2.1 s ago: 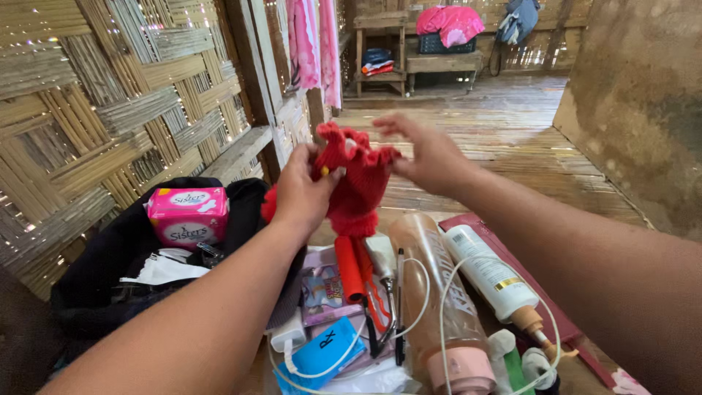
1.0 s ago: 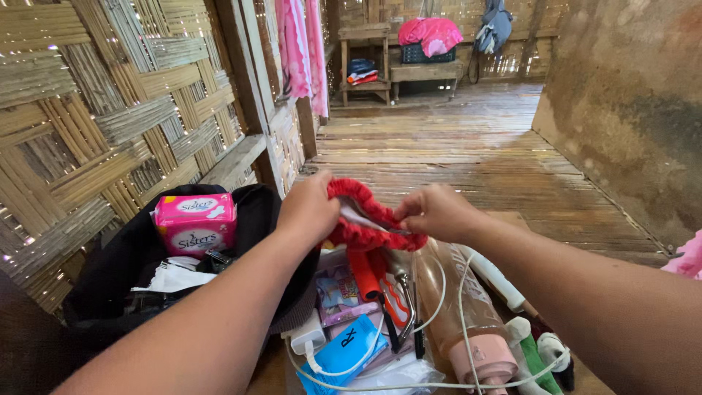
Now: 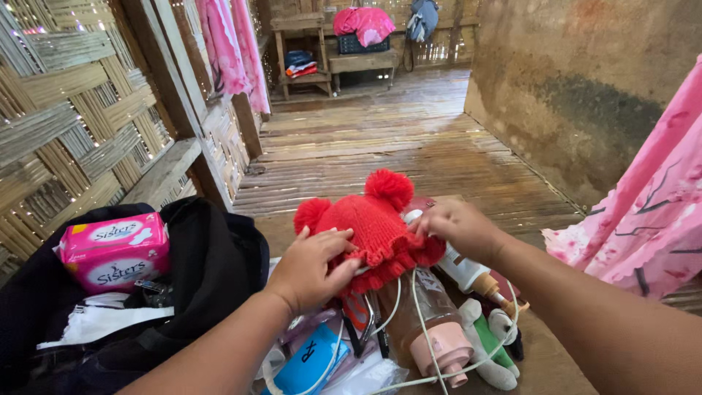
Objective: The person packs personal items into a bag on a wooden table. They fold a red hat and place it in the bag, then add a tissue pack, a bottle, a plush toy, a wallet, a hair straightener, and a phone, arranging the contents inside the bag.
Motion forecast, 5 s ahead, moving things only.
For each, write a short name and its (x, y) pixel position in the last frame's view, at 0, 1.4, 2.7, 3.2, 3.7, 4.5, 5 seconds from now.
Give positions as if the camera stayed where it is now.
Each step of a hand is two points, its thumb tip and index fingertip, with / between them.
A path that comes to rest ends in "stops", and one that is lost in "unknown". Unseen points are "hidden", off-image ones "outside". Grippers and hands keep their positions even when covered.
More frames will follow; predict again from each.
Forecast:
red knitted pom-pom hat: (371, 233) (361, 240) (350, 203) (356, 217) (358, 234) (357, 248) (366, 234)
left hand: (351, 267)/(351, 253) (362, 246)/(342, 218) (329, 227)/(337, 202) (338, 246)/(329, 215) (318, 238)/(298, 226) (340, 225)/(338, 227) (345, 210)/(340, 204)
right hand: (426, 224)/(420, 239) (381, 224)/(385, 206) (379, 210)/(365, 187) (395, 203)/(391, 199) (383, 209)/(375, 184) (356, 236)/(352, 216) (363, 226)/(369, 211)

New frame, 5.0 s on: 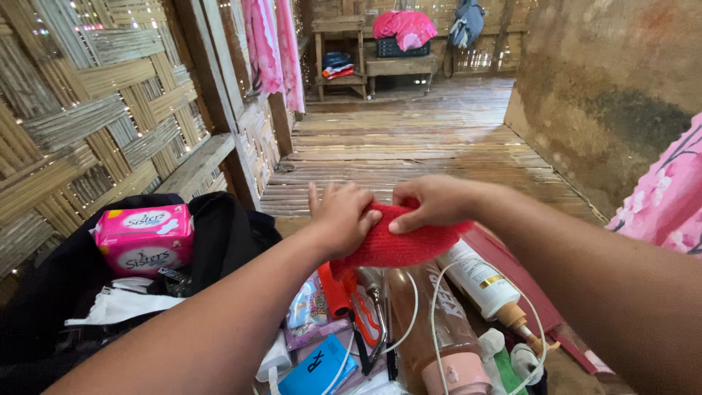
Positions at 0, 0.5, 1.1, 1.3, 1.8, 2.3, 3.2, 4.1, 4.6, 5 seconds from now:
red knitted pom-pom hat: (397, 241) (337, 196) (195, 210) (161, 219) (146, 238) (153, 254) (168, 250) (178, 251) (150, 263) (150, 263)
dark striped fabric bag: (137, 302) (137, 302) (169, 329) (175, 335) (170, 322) (163, 317) (177, 311) (191, 316) (177, 320) (176, 319)
left hand: (377, 216)/(373, 209) (298, 173)/(295, 157) (94, 263)/(107, 245) (70, 270)/(95, 250) (53, 259)/(65, 243) (62, 226)/(72, 215) (172, 235)/(166, 206) (193, 247)/(190, 218) (70, 268)/(73, 231) (40, 269)/(51, 237)
right hand: (395, 232)/(401, 218) (324, 191)/(333, 176) (192, 211)/(212, 197) (153, 217)/(176, 207) (137, 236)/(159, 224) (136, 259)/(147, 241) (230, 203)/(212, 190) (232, 212)/(238, 201) (171, 301)/(154, 262) (174, 320)/(171, 293)

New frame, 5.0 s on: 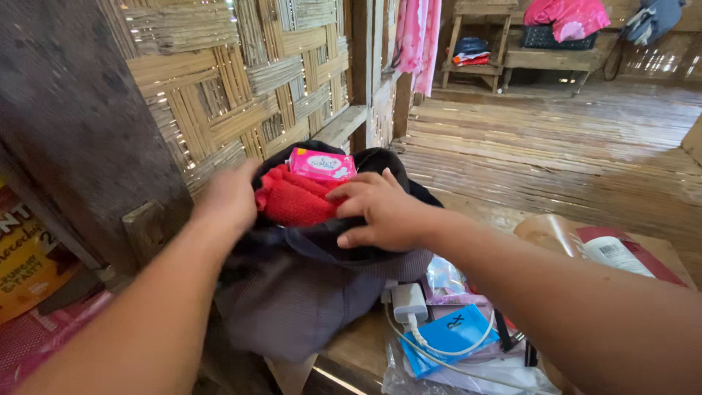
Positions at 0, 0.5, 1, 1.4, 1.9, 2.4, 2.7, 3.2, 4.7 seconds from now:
white pump lotion bottle: (620, 258) (620, 258) (620, 258) (620, 258) (620, 258) (620, 258) (620, 258) (594, 298) (565, 227)
white charger with cable: (441, 346) (441, 346) (441, 346) (441, 346) (441, 346) (441, 346) (513, 348) (498, 345) (456, 342)
left hand: (255, 182)/(262, 159) (257, 172)/(265, 174) (281, 190)/(258, 151) (381, 178)/(366, 141) (534, 224)/(519, 180) (620, 260)/(597, 224) (644, 281)/(637, 244) (639, 286)/(641, 282) (574, 266)/(603, 199)
right hand: (345, 250)/(341, 227) (339, 258)/(336, 236) (348, 251)/(339, 208) (451, 203)/(441, 174) (595, 238)/(585, 211) (681, 281)/(663, 262) (691, 288)/(684, 281) outside/(694, 301) (656, 274)/(642, 212)

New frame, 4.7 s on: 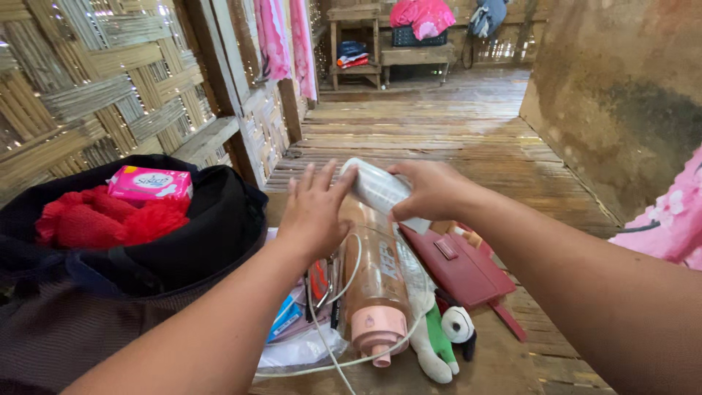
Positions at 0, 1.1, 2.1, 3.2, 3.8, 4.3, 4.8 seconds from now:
white pump lotion bottle: (389, 195) (178, 153) (175, 135) (80, 185) (59, 225) (46, 235) (46, 235)
dark striped fabric bag: (121, 280) (121, 280) (121, 280) (145, 269) (136, 275) (118, 274) (111, 279)
left hand: (349, 227)/(353, 167) (183, 201)/(137, 146) (176, 149)/(150, 123) (28, 238)/(33, 218) (6, 230)/(11, 197) (43, 249)/(11, 211) (27, 231)/(22, 172)
right hand: (397, 218)/(391, 172) (186, 146)/(224, 96) (174, 97)/(185, 79) (82, 151)/(95, 109) (65, 251)/(47, 228) (86, 244)/(117, 241) (100, 263)/(120, 255)

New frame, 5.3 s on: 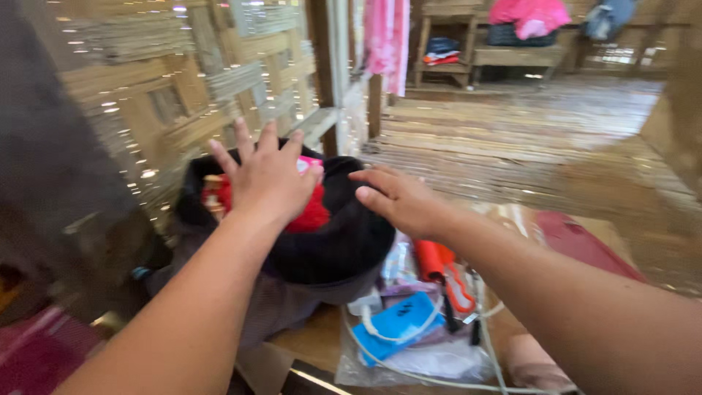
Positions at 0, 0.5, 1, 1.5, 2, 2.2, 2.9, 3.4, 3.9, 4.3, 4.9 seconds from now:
translucent pink water bottle: (521, 296) (521, 296) (535, 291) (543, 263) (568, 184) (570, 153) (525, 134) (464, 143) (449, 110) (440, 143) (455, 143)
white charger with cable: (406, 335) (406, 335) (495, 315) (483, 317) (462, 314) (418, 329) stops
left hand: (317, 174)/(297, 136) (488, 229)/(468, 204) (506, 269)/(525, 233) (495, 269)/(529, 246) (487, 268)/(515, 253) (484, 270)/(506, 260) (535, 114)/(496, 79) (447, 85)/(420, 84) (434, 73)/(395, 65) (399, 74)/(342, 82) (389, 86)/(364, 98)
right hand: (358, 193)/(347, 175) (514, 232)/(511, 207) (522, 233)/(550, 201) (535, 218)/(560, 182) (558, 164)/(613, 104) (561, 143)/(620, 73) (517, 162)/(559, 65) (462, 196)/(488, 112) (494, 151)/(476, 115) (473, 192)/(483, 137) (528, 147)/(500, 151)

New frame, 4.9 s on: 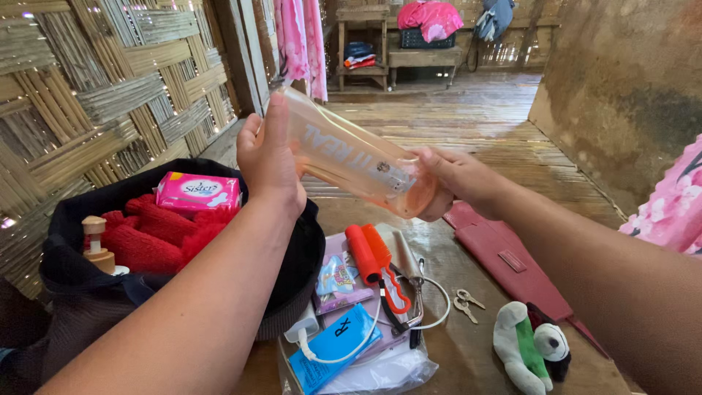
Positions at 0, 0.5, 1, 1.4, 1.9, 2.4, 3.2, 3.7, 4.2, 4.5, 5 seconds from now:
translucent pink water bottle: (356, 156) (361, 155) (368, 160) (386, 164) (407, 169) (406, 201) (385, 215) (388, 216) (387, 231) (373, 222) (308, 166)
dark striped fabric bag: (159, 291) (159, 291) (159, 291) (159, 291) (159, 291) (159, 291) (159, 291) (159, 291) (159, 291) (159, 291) (198, 309)
left hand: (276, 103)/(260, 115) (282, 110)/(287, 115) (298, 119)/(298, 120) (316, 136)/(301, 124) (336, 147)/(324, 143) (405, 198)/(396, 223) (363, 161)/(374, 197) (384, 157)/(390, 180) (403, 190)/(371, 165) (391, 186)/(363, 138) (188, 222)/(185, 219)
right hand: (426, 153)/(405, 157) (427, 147)/(413, 155) (439, 142)/(425, 142) (462, 130)/(450, 153) (492, 138)/(481, 146) (466, 118)/(458, 119) (390, 157)/(440, 130) (408, 134)/(413, 130) (411, 133)/(408, 137) (402, 113)/(388, 124) (383, 87)/(368, 95)

